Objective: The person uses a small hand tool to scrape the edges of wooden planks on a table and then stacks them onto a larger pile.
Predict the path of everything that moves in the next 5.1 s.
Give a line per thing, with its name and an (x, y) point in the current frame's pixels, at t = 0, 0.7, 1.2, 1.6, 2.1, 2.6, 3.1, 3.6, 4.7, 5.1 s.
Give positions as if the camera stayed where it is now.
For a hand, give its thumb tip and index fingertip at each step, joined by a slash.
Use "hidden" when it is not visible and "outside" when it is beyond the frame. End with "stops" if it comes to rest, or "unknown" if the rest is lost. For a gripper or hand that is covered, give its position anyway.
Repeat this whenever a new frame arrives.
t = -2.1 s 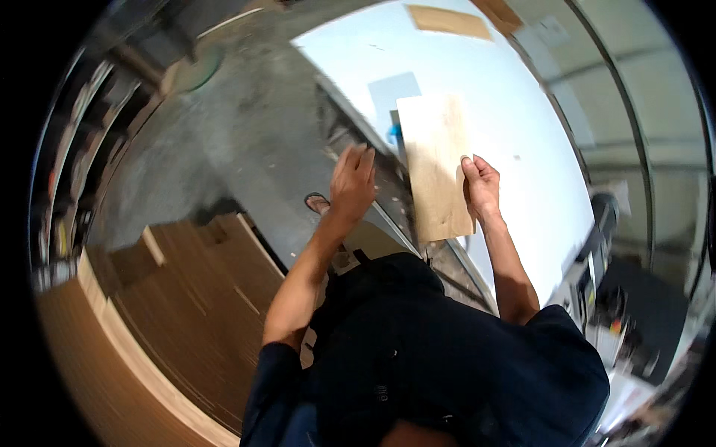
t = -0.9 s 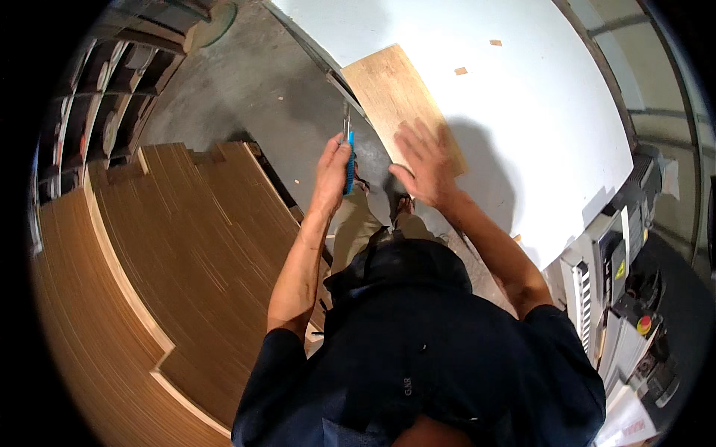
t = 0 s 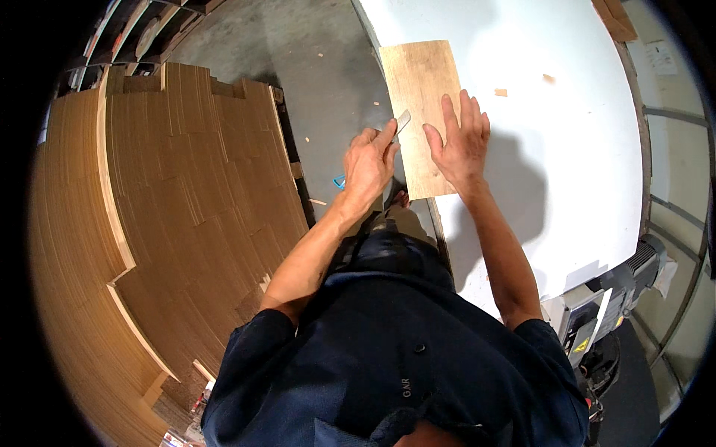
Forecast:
blue utility knife: (375, 148) (372, 106) (369, 88) (360, 62) (381, 129) (355, 52) (372, 146) (332, 19) outside outside
light wooden plank: hidden (587, 306) (587, 306) (587, 306) (587, 306) (587, 306) (587, 306) (587, 306) (588, 225) (509, 168)
left hand: (392, 147)/(393, 123) (388, 110)/(383, 90) (386, 92)/(380, 73) (375, 64)/(369, 49) (388, 138)/(390, 133) (371, 63)/(371, 55) (396, 161)/(411, 140) (374, 19)/(391, 7) (468, 140)/(496, 112) (459, 119)/(473, 85)
right hand: (428, 129)/(446, 99) (428, 132)/(447, 101) (429, 132)/(447, 101) (429, 132)/(447, 101) (430, 131)/(448, 101) (435, 133)/(451, 104) (435, 132)/(452, 102) (433, 139)/(453, 109) (567, 220)/(562, 215) (466, 166)/(463, 162)

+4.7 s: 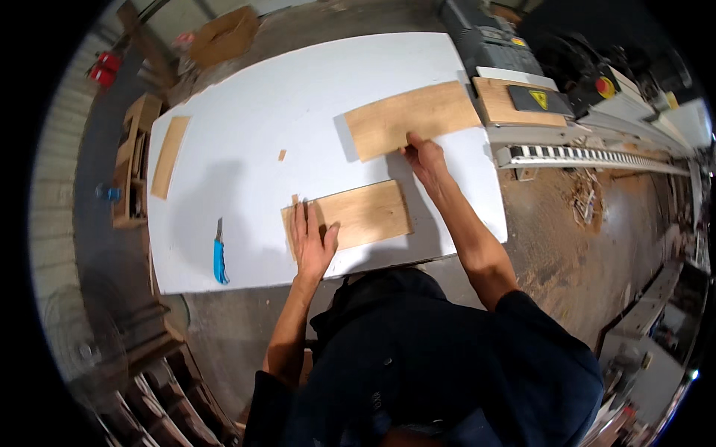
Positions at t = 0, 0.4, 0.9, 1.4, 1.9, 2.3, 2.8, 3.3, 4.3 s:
light wooden plank: (411, 118) (359, 203) (350, 214) (350, 214) (350, 214) (350, 214) hidden hidden hidden
light wooden plank: (509, 103) (509, 103) (509, 103) (501, 101) (429, 165) (363, 222) (352, 220) (354, 213) (356, 210)
light wooden plank: hidden hidden hidden hidden hidden hidden (573, 128) (573, 128) (507, 108)
left hand: (338, 230)/(316, 205) (322, 235)/(296, 219) (336, 232)/(315, 208) (335, 233)/(312, 208) (359, 208)/(356, 195) (310, 229)/(305, 215) (339, 235)/(316, 209) (326, 258)/(298, 220) (345, 230)/(337, 213)
right hand: (413, 131)/(409, 135) (360, 232)/(356, 235) (347, 210)/(358, 175) (477, 104)/(468, 108) (396, 203)/(390, 204) (325, 274)/(325, 283) (377, 183)/(395, 154) (410, 239)/(419, 204) (477, 114)/(470, 116)

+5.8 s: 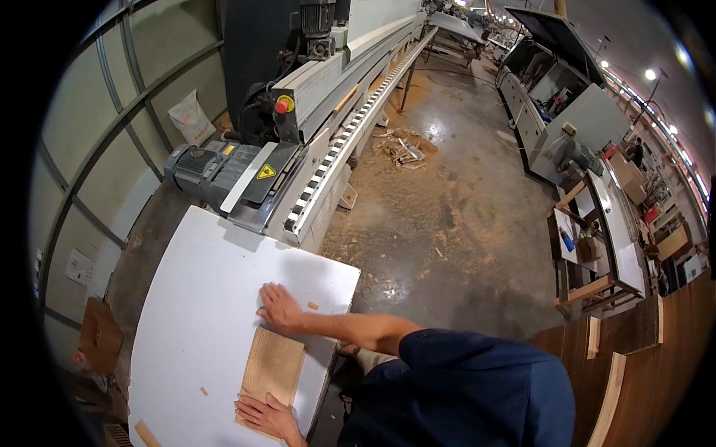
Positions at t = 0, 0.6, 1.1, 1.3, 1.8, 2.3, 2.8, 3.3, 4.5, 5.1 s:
light wooden plank: hidden hidden (301, 145) (301, 145) (301, 145) (253, 202) (236, 298) (260, 390) (256, 387) (258, 394)
left hand: (266, 396)/(240, 398) (267, 398)/(242, 400) (269, 403)/(246, 396) outside/(269, 439) outside (284, 398)/(274, 383) (259, 365)/(254, 358) (261, 424)/(246, 424) (263, 407)/(242, 425) (259, 412)/(264, 420)
right hand: (252, 325)/(251, 299) (250, 325)/(248, 301) (266, 232)/(265, 245) (258, 214)/(257, 232) (267, 198)/(258, 217) (252, 220)/(252, 230) (255, 318)/(259, 319) (286, 418)/(292, 417) (277, 293)/(277, 279) (277, 341)/(281, 338)

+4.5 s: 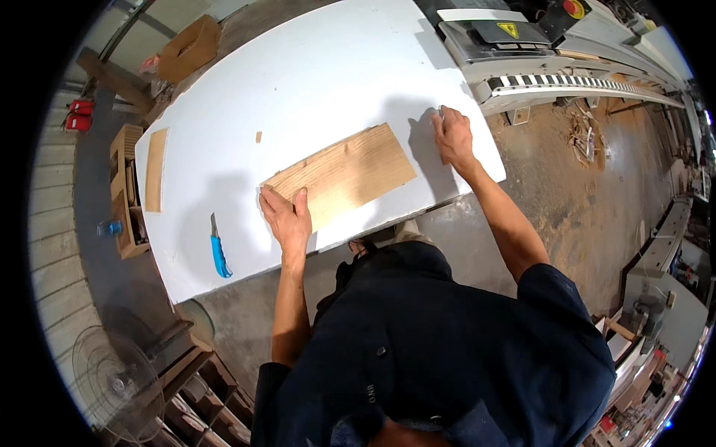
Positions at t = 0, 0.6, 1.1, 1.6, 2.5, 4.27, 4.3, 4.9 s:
light wooden plank: (339, 175) (328, 181) (293, 175) (302, 190) outside hidden hidden hidden
left hand: (303, 192)/(265, 189) (293, 192)/(288, 201) (294, 219)/(264, 206) (298, 215)/(271, 205) outside unknown
right hand: (427, 119)/(437, 110) (383, 153)/(386, 154) (384, 160)/(382, 121) (397, 142)/(394, 140) outside unknown

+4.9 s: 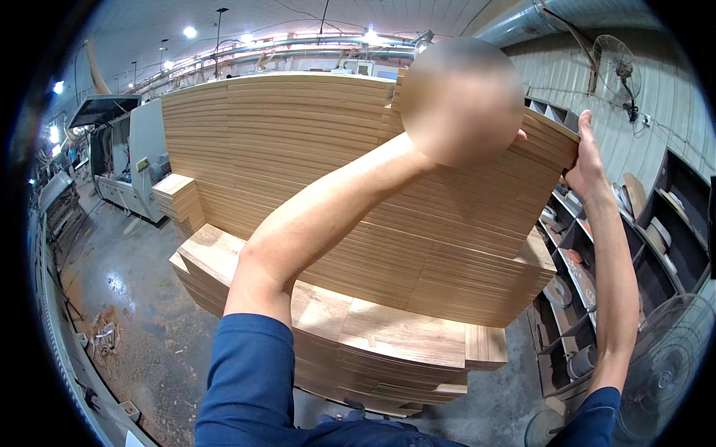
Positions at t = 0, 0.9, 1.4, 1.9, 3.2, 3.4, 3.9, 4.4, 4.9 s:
light wooden plank: (543, 121) (497, 106) (561, 161) (615, 227) (253, 248) (253, 248) (259, 247) (266, 246) (253, 246)
left hand: (523, 149)/(507, 82) (450, 74)/(415, 38) (434, 65)/(416, 69) (447, 143)/(433, 91) (189, 245)/(188, 240) (190, 247)/(187, 241) (199, 235)/(199, 233) (199, 235)/(204, 237) (189, 231)/(189, 229)
right hand: (587, 112)/(551, 124) (584, 119)/(550, 133) (581, 118)/(572, 129) (627, 235)/(615, 210) (300, 273)/(321, 255) (303, 270)/(321, 253) (300, 267)/(326, 255) (305, 267)/(326, 259) (280, 280)/(315, 250)

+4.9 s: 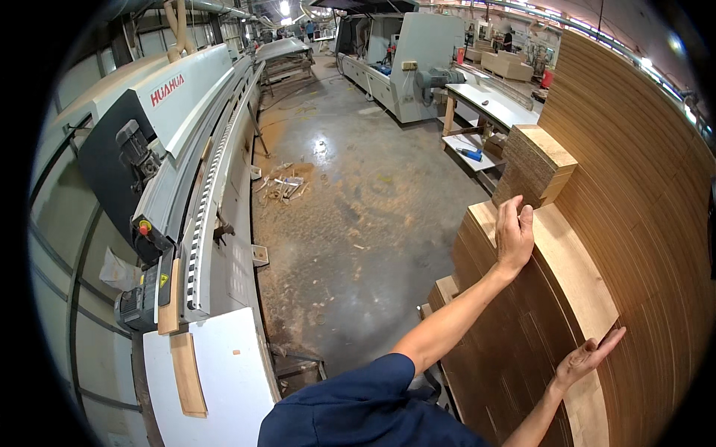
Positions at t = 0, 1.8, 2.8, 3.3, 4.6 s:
left hand: (529, 206)/(520, 197) (569, 243)/(567, 235) unknown

